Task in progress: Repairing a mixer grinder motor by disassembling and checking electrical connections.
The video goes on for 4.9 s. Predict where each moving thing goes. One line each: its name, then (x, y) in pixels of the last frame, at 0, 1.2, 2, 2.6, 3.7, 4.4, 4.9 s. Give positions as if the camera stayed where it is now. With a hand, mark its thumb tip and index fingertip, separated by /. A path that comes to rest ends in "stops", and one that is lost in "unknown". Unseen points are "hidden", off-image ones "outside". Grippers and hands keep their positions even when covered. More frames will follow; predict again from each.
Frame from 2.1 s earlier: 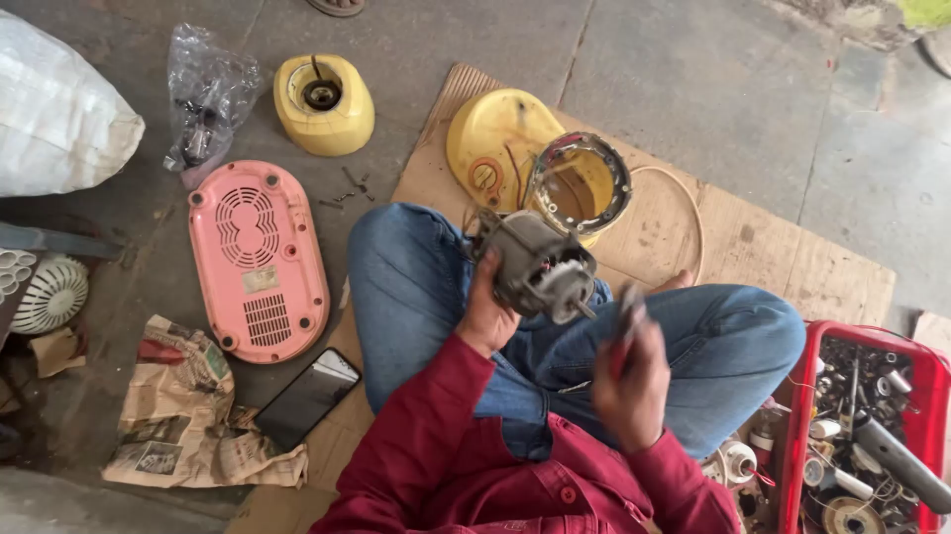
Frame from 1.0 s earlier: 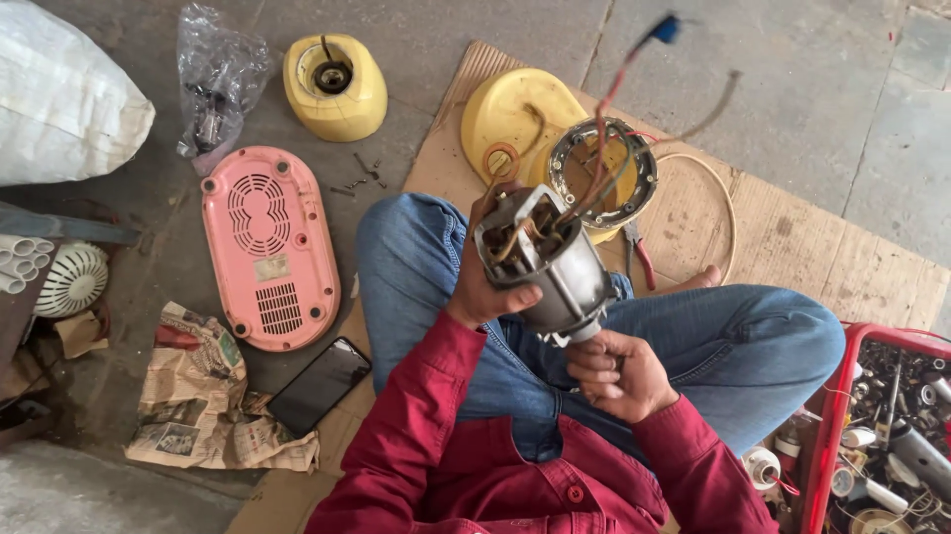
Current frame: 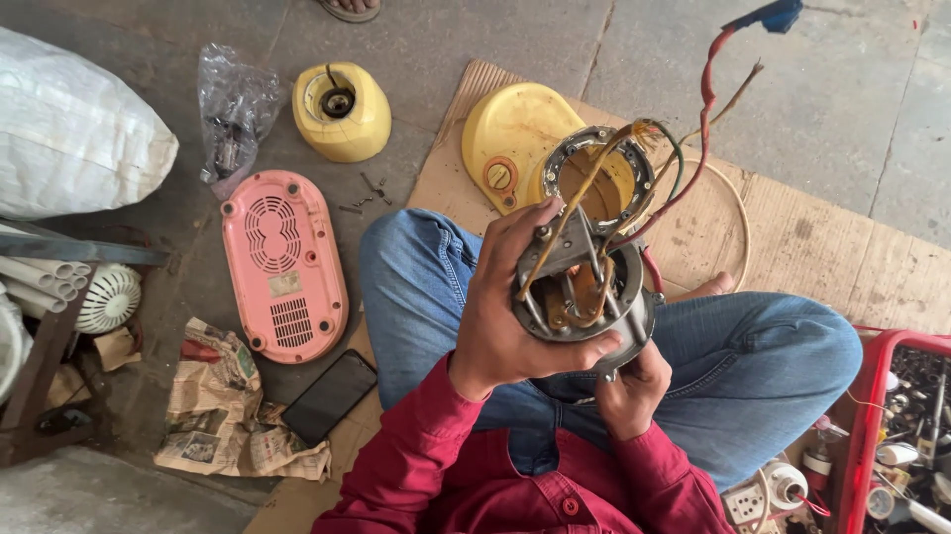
grey metal motor with wires: (582, 294) (582, 263) (621, 253) (649, 156) (626, 153) (623, 150) (620, 127)
left hand: (610, 346)/(543, 210) (629, 312)/(534, 127) (704, 339)/(631, 145) (666, 186)/(652, 102) (633, 219)/(601, 94) (641, 206)/(600, 99) (633, 182)/(573, 76)
right hand: (604, 347)/(614, 325) (633, 362)/(615, 366) (632, 327)/(603, 323) (697, 280)/(654, 280) (649, 270)/(637, 266) (621, 266)/(618, 257) (636, 265)/(636, 257)

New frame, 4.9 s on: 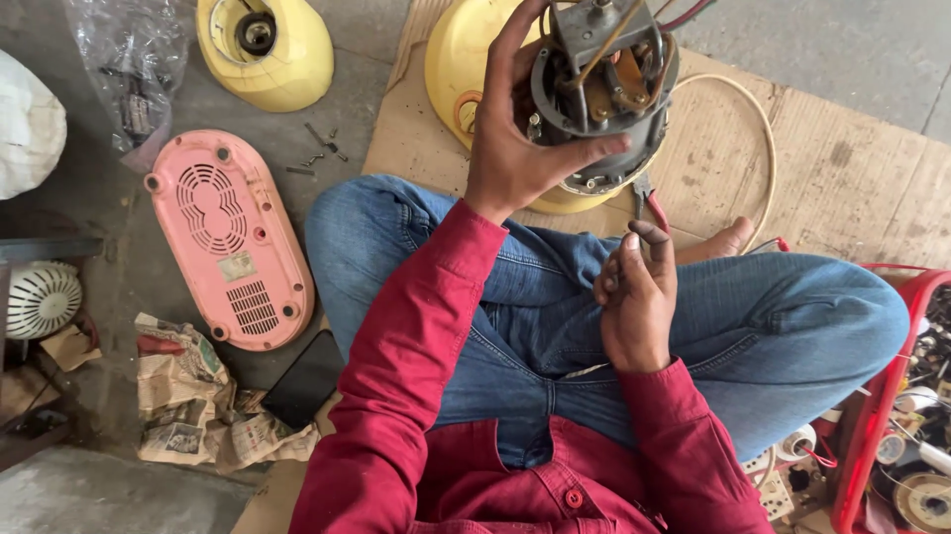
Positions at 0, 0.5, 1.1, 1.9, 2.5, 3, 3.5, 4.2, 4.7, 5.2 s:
grey metal motor with wires: (602, 82) (632, 131) (625, 99) (619, 110) (620, 110) (651, 98) (667, 106) (659, 98) (643, 105) (630, 140)
left hand: (620, 154)/(535, 11) (623, 225)/(549, 28) (640, 190)/(558, 30) (634, 174)/(585, 45) (633, 179)/(583, 41) (627, 170)/(592, 56) (646, 176)/(609, 54) (633, 170)/(605, 55) (636, 177)/(581, 47) (503, 216)/(460, 143)
right hand: (632, 239)/(633, 228) (632, 245)/(638, 224) (668, 240)/(670, 229) (669, 247)/(676, 233) (642, 249)/(655, 230) (618, 409)/(654, 391) (633, 400)/(656, 385) (637, 401)/(655, 386) (621, 397)/(645, 385) (597, 362)/(621, 354)

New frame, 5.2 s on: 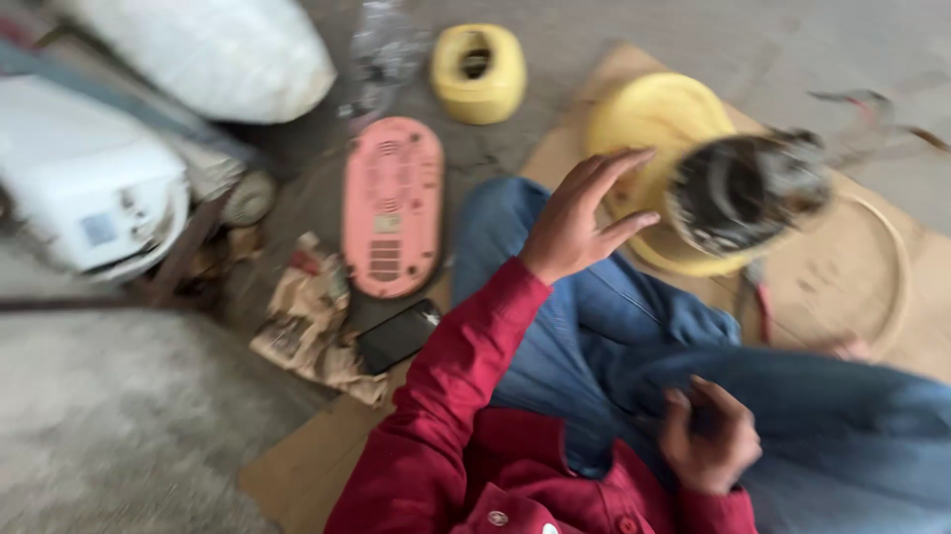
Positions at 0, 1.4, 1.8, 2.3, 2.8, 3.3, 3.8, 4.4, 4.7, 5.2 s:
small dark screw: hidden hidden hidden hidden hidden hidden (733, 279) (768, 173) (769, 176) (760, 175)
small dark screw: hidden hidden hidden hidden hidden hidden (750, 296) (949, 284) (923, 226) (865, 222)
left hand: (654, 220)/(648, 151) (462, 178)/(482, 166) (467, 182)/(481, 170) (476, 183)/(484, 175) (488, 171)/(493, 168) (619, 261)/(615, 235) (728, 293)/(735, 271) (763, 184)/(754, 160) (763, 190)/(761, 163) (756, 192)/(757, 161)
right hand: (678, 388)/(706, 385) (685, 403)/(705, 398) (684, 397)/(705, 392) (681, 398)/(703, 392) (676, 390)/(697, 384) (657, 337)/(690, 300) (770, 332)/(776, 306) outside (939, 252)/outside (874, 251)/(881, 233)

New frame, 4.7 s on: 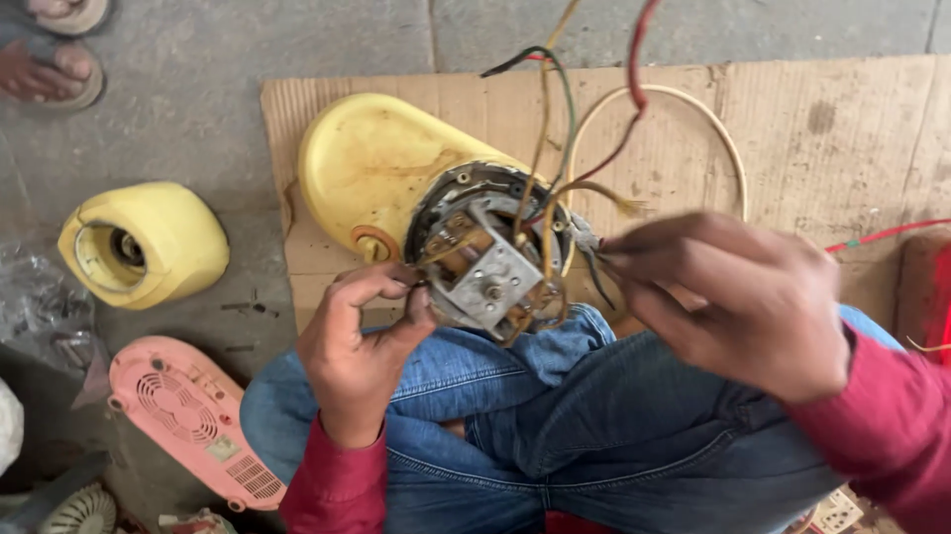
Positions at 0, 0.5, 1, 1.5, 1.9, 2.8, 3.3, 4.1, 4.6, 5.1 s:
small dark screw: (418, 277) (413, 270) (409, 276) (402, 268) (399, 269) (398, 283) hidden hidden hidden hidden
small dark screw: (597, 254) (548, 265) (537, 262) (531, 269) (525, 271) (521, 277) hidden hidden hidden hidden
left hand: (428, 289)/(390, 284) (430, 284)/(392, 270) (420, 288)/(384, 274) (409, 285)/(368, 265) (402, 284)/(361, 267) (405, 297)/(371, 275) (396, 289)/(367, 269) (421, 250)/(427, 231) (432, 254)/(421, 246) (405, 256)/(383, 255)
right hand: (632, 273)/(635, 262) (577, 294)/(568, 273) (552, 296)/(543, 280) (548, 290)/(535, 267) (547, 286)/(531, 268) (548, 290)/(535, 272) (573, 286)/(556, 250) outside (746, 405)/(774, 372) (733, 443)/(755, 407)

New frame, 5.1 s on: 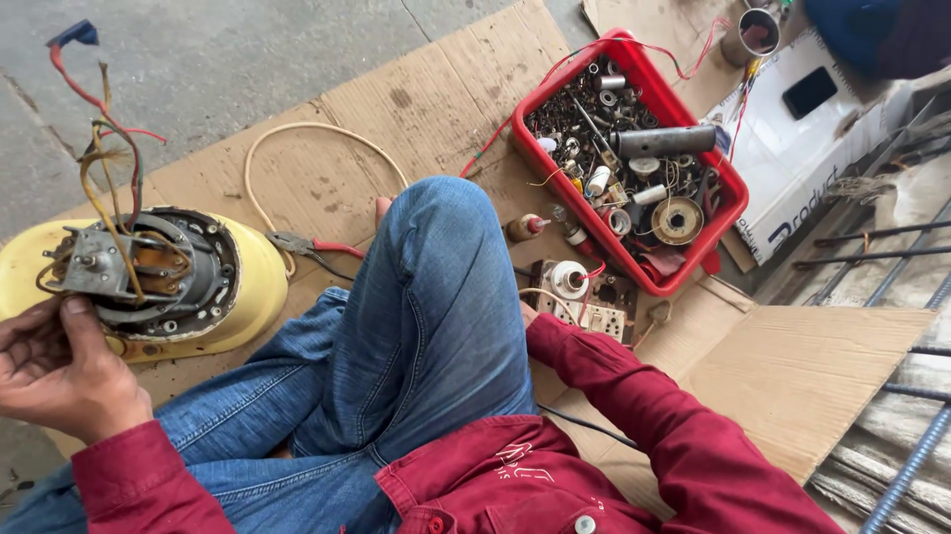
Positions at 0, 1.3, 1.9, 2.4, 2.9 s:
left hand: (72, 292)/(52, 301) outside outside/(157, 510) unknown
right hand: (525, 327)/(517, 292) (482, 429)/(450, 409) (456, 385)/(458, 385) (480, 388)/(482, 382) (378, 417)/(376, 411)

